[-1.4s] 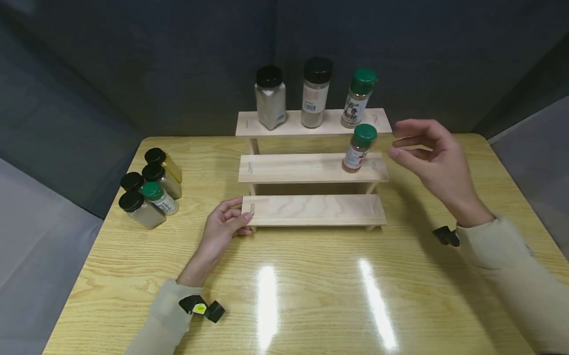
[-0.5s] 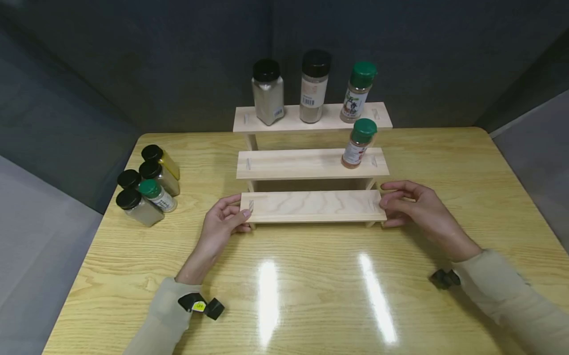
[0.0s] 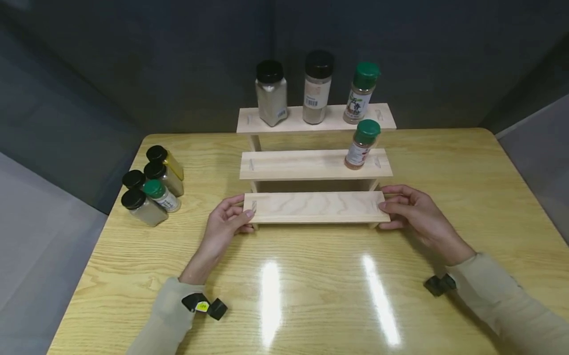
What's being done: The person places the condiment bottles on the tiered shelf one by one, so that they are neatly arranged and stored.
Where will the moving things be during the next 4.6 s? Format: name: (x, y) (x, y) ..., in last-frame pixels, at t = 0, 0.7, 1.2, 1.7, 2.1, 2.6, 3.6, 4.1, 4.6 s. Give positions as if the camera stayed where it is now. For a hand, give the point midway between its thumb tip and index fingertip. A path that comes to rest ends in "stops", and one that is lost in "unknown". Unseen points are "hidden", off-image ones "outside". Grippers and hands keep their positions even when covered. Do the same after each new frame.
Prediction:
black-lidded square jar of grey spice: (145, 208) (145, 208) (145, 208) (145, 208) (145, 208) (145, 211) (182, 207) (218, 190) (256, 174)
left hand: (258, 203) (249, 211) (173, 205) (145, 200) (151, 201) (154, 206) (189, 202) (223, 186) (263, 168)

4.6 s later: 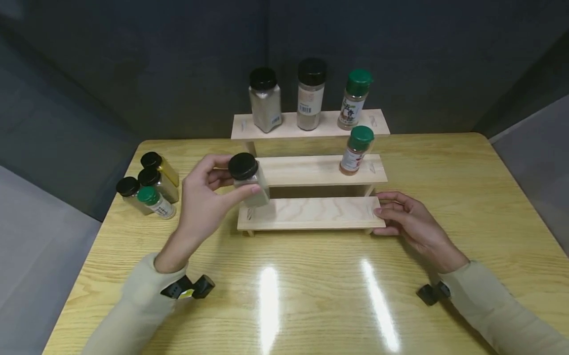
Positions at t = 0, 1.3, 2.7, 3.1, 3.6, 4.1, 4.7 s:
black-lidded square jar of grey spice: (250, 180) (307, 154) (311, 152) stops
left hand: (258, 175) (317, 146) (296, 151) (243, 162) (151, 169) (121, 176) (136, 186)

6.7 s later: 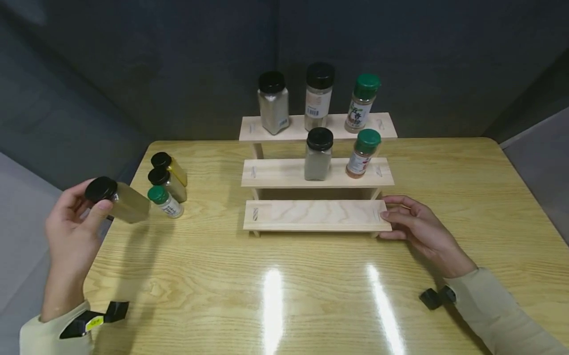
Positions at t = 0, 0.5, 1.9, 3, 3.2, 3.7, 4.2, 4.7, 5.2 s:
black-lidded square jar of brown spice: (120, 200) (159, 179) (267, 154) (273, 155) stops
left hand: (121, 190) (162, 166) (273, 141) (282, 145) (282, 145) (243, 152) (169, 168) (163, 188) (170, 193)

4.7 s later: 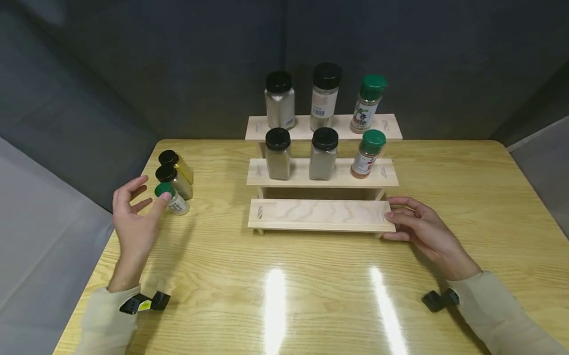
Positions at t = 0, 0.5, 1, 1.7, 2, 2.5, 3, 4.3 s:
small green-capped bottle with white label: (172, 199) (172, 198) (173, 199) (173, 202) (180, 204) (212, 201) (266, 204) (366, 205)
left hand: (170, 185) (177, 190) (179, 191) (179, 193) (185, 196) (217, 196) (272, 198) (380, 202)

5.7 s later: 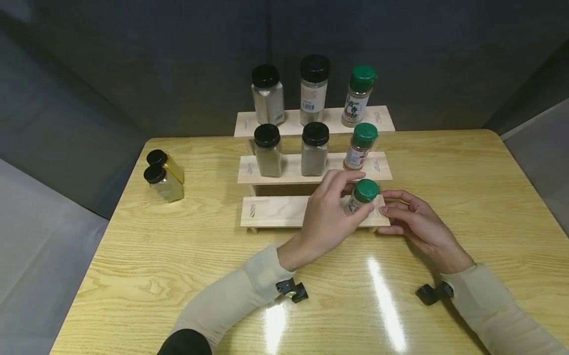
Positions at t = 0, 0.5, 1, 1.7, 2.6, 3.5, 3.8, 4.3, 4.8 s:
black-lidded square jar of tan spice: (164, 183) (164, 183) (164, 183) (164, 183) (162, 184) (198, 189) (232, 198) (287, 200) (309, 198)
left hand: (372, 192) (295, 191) (219, 186) (164, 175) (174, 176) (211, 185) (244, 192) (302, 197) (324, 195)

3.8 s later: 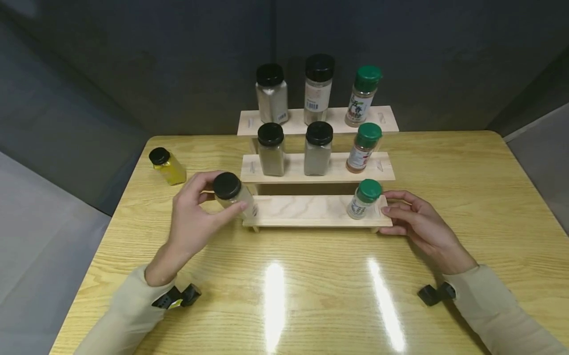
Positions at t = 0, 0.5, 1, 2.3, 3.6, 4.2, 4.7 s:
black-lidded square jar of tan spice: (236, 196) (290, 199) (312, 197) stops
left hand: (246, 191) (305, 197) (327, 195) (325, 196) (168, 152) (176, 154) (179, 160)

